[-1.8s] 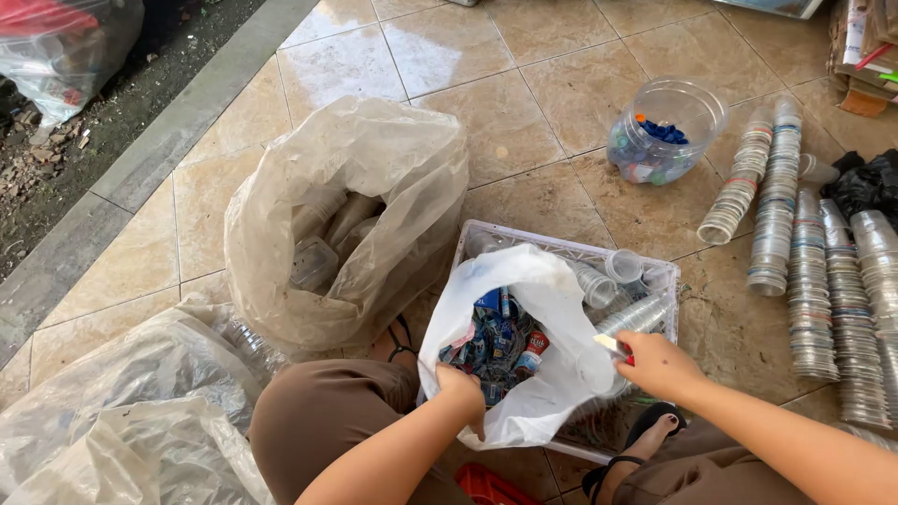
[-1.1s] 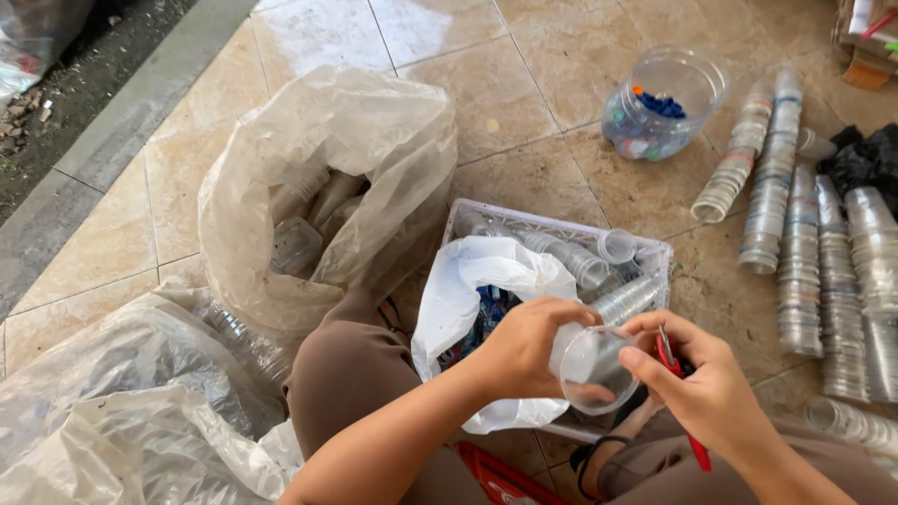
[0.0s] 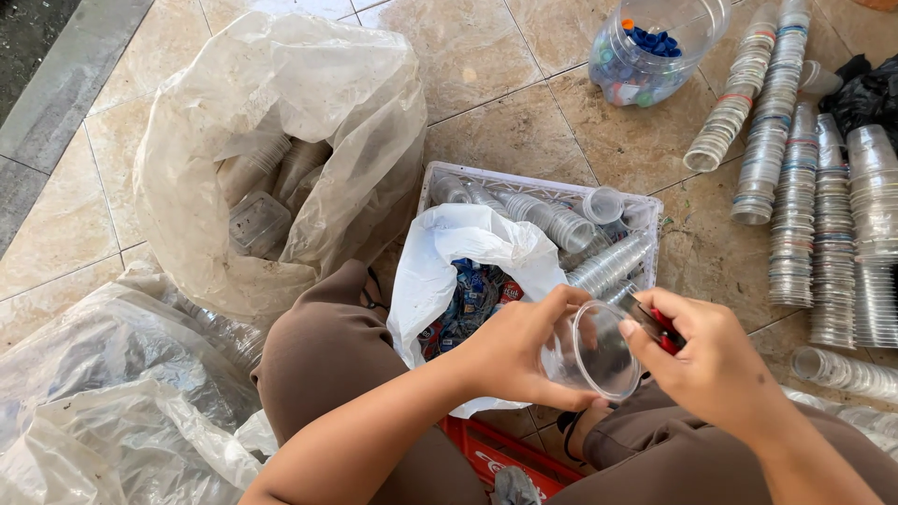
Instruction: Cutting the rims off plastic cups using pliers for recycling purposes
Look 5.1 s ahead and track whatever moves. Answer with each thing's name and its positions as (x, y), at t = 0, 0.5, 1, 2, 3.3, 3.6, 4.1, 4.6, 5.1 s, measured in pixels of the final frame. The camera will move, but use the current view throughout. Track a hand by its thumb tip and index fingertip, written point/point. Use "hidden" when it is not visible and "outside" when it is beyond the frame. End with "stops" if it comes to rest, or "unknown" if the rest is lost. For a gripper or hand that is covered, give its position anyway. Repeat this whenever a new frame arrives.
red utility knife: (659, 334) (694, 366) (677, 365) (682, 342) (683, 364) (681, 353) (689, 354) (688, 352) (681, 345)
clear plastic cup: (592, 349) (559, 320) (540, 345) (541, 345) (541, 349) (544, 351) (545, 353) (545, 349) (540, 345)
left hand: (588, 404)/(587, 307) (559, 388)/(578, 274) (534, 402)/(563, 302) (533, 394)/(561, 310) (525, 397)/(563, 314) (539, 403)/(574, 314) (528, 404)/(569, 324) (540, 405)/(574, 312) (534, 395)/(564, 313)
right hand: (630, 339)/(632, 329) (688, 305)/(656, 291) (609, 374)/(622, 341) (598, 351)/(617, 328) (608, 380)/(622, 351) (599, 358)/(618, 330) (614, 369)/(626, 340) (605, 356)/(623, 332) (596, 350)/(616, 328)

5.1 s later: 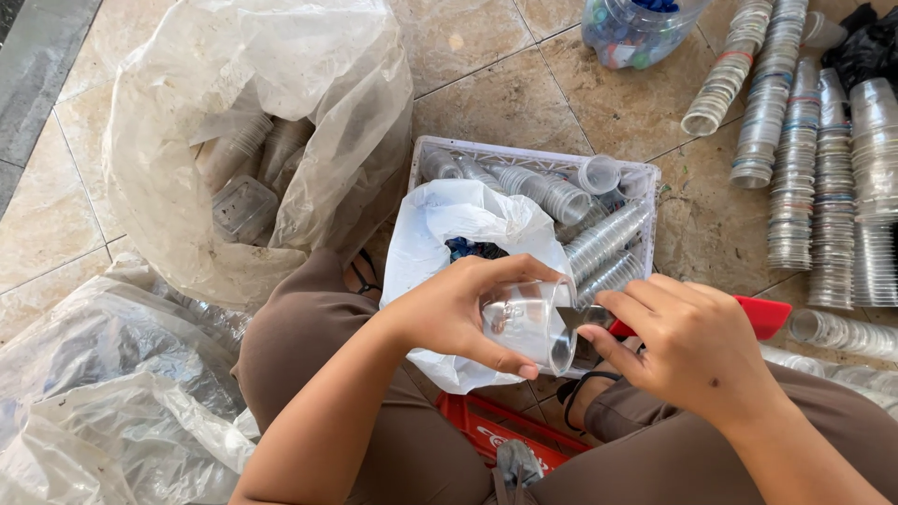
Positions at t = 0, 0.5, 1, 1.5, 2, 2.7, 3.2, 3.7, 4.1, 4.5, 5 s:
red utility knife: (673, 318) (674, 315) (654, 326) (693, 300) (682, 341) (678, 323) (656, 345) (649, 329) (646, 329) (662, 376) (679, 351)
clear plastic cup: (529, 325) (529, 333) (537, 347) (493, 291) (558, 283) (568, 313) (573, 312) (555, 307) (554, 303) (550, 291) (558, 291)
left hand: (524, 376)/(553, 291) (517, 384)/(554, 299) (512, 397)/(562, 305) (492, 331)/(466, 284) (559, 320)/(542, 243) (578, 329)/(567, 260) (554, 321)/(580, 266) (539, 285)/(569, 264) (540, 282)/(565, 259) (533, 276)/(556, 249) (561, 340)/(550, 259)
right hand: (587, 327)/(607, 304) (592, 324)/(610, 301) (619, 332)/(618, 313) (649, 305)/(639, 297) (676, 299)/(664, 279) (623, 329)/(621, 315) (650, 301)/(633, 305) (625, 322)/(619, 319) (620, 324)/(623, 350) (614, 319)/(603, 343) (659, 290)/(627, 293)

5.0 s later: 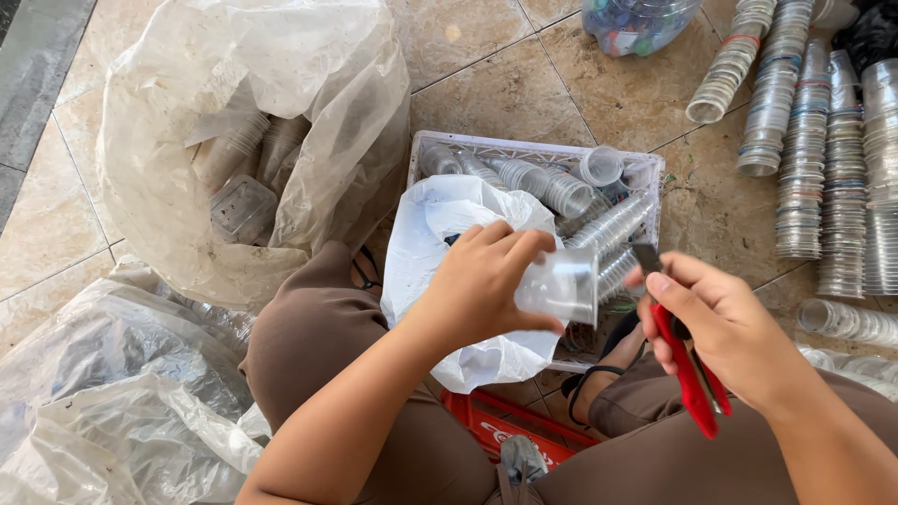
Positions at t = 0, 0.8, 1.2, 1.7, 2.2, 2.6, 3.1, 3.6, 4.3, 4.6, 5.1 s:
red utility knife: (681, 344) (653, 334) (637, 366) (645, 380) (642, 383) (636, 374) stops
clear plastic cup: (556, 285) (545, 265) (536, 258) (530, 251) (522, 253) (519, 255) (516, 248) (517, 250) (519, 247) (523, 253) (518, 245)
left hand: (560, 334)/(547, 253) (522, 241)/(569, 245) (516, 251)/(538, 230) (513, 251)/(538, 220) (517, 251)/(516, 217) (525, 254)/(513, 214) (523, 243)/(504, 209) (525, 244)/(501, 213) (532, 242)/(509, 207) (536, 248)/(512, 219) (530, 239)/(505, 206)
right hand: (659, 283)/(628, 285) (650, 279)/(622, 276) (621, 293)/(602, 311) (614, 302)/(595, 322) (605, 302)/(587, 326) (599, 294)/(585, 319) (599, 294)/(584, 317) (587, 299)/(576, 325) (598, 292)/(585, 317) (592, 295)/(583, 321) (599, 293)/(583, 318)

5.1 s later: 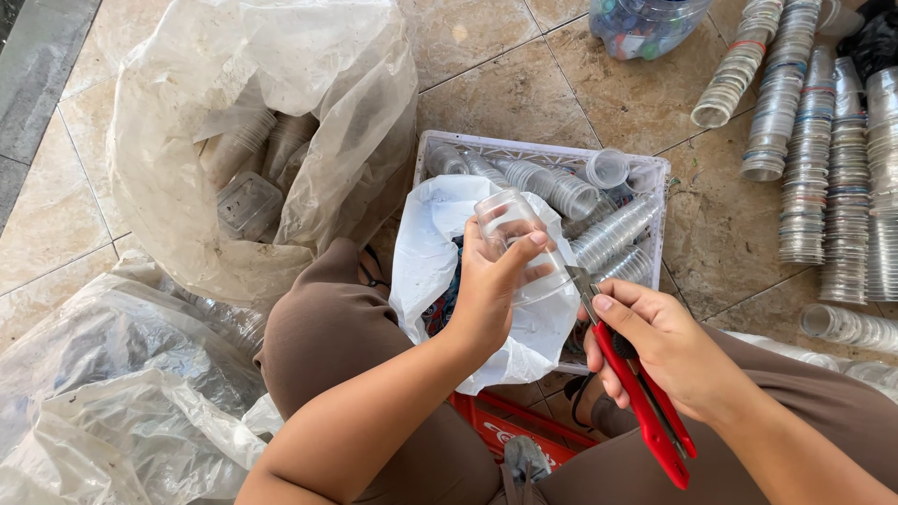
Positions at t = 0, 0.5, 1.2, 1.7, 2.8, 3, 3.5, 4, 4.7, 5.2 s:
red utility knife: (633, 375) (629, 378) (635, 371) (635, 374) (625, 371) (624, 370) (618, 366) (614, 364) (649, 359) (635, 363)
clear plastic cup: (522, 247) (524, 247) (530, 235) (526, 235) (524, 242) (524, 247) (523, 250) (519, 252) (539, 233) (518, 228)
left hand: (534, 241)/(510, 209) (534, 237)/(510, 208) (513, 224)/(509, 201) (509, 220)/(510, 202) (505, 224)/(503, 208) (508, 232)/(502, 216) (510, 235)/(492, 219) (507, 239)/(485, 222) (533, 247)/(499, 215) (520, 238)/(509, 203)
right hand: (602, 297)/(586, 321) (596, 304)/(586, 327) (607, 295)/(590, 315) (604, 298)/(589, 321) (597, 294)/(580, 318) (594, 294)/(579, 318) (590, 291)/(577, 314) (586, 293)/(575, 314) (623, 279)/(606, 296) (604, 281)/(589, 297)

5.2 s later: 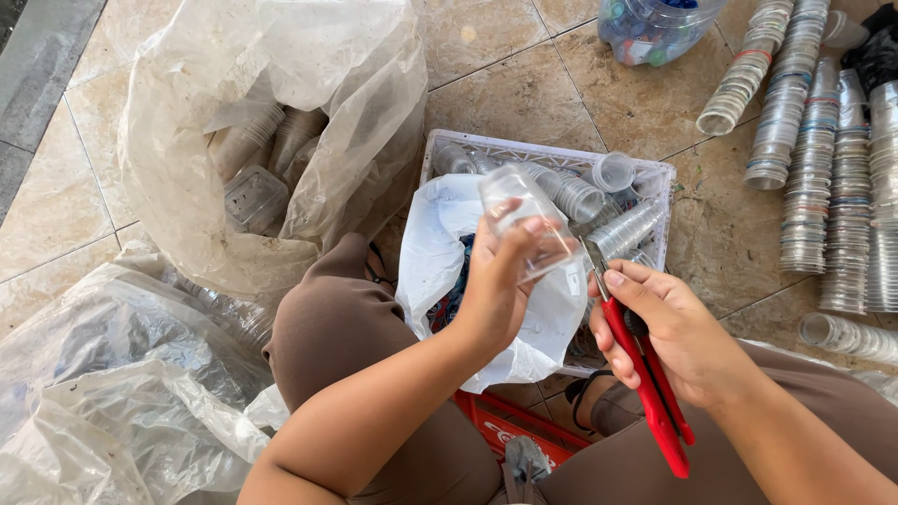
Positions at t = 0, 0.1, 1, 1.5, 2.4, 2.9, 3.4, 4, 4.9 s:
red utility knife: (641, 358) (641, 361) (634, 348) (626, 323) (637, 313) (620, 260) (628, 270) (634, 291) (616, 292)
clear plastic cup: (528, 223) (518, 216) (519, 225) (534, 237) (522, 226) (496, 236) (453, 214) (454, 201) (515, 218)
left hand: (530, 233)/(518, 199) (524, 228)/(511, 193) (521, 229)/(512, 197) (547, 239)/(528, 208) (507, 218)/(528, 203) (499, 251)/(502, 210) (450, 219)/(466, 190) (455, 198)/(458, 168) (484, 198)/(524, 210)
right hand: (611, 277)/(596, 292) (610, 280)/(595, 298) (611, 274)/(593, 289) (593, 282)/(594, 281) (596, 284)/(597, 253) (585, 280)/(593, 281) (603, 283)/(604, 290) (609, 306)/(608, 331) (587, 271)/(583, 253)

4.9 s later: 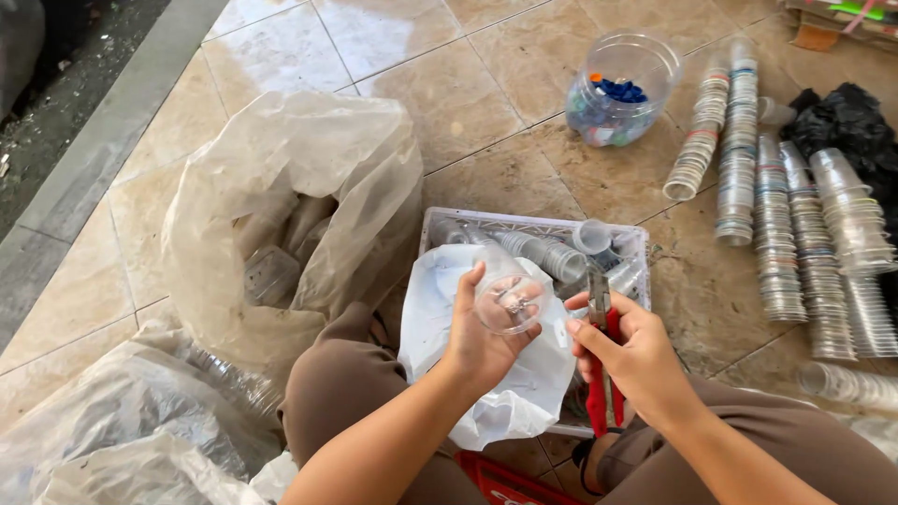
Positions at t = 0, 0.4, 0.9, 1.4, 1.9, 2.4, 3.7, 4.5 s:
red utility knife: (602, 348) (596, 354) (612, 340) (622, 335) (622, 335) (633, 331) (620, 332) (610, 338)
clear plastic cup: (505, 285) (521, 299) (551, 284) (567, 283) (563, 284) (556, 300) (546, 302) (536, 304)
left hand: (476, 268)/(514, 277) (491, 272)/(530, 290) (502, 279)/(515, 267) (530, 301)/(532, 280) (529, 306)/(525, 286) (529, 314)/(545, 291) (531, 299)/(549, 288) (537, 324)/(539, 293)
right hand: (573, 329)/(568, 313) (562, 331)/(562, 329) (591, 311)/(586, 313) (607, 306)/(605, 303) (603, 306)/(603, 302) (606, 309)/(601, 294) (591, 326)/(588, 313) (568, 336)/(570, 329)

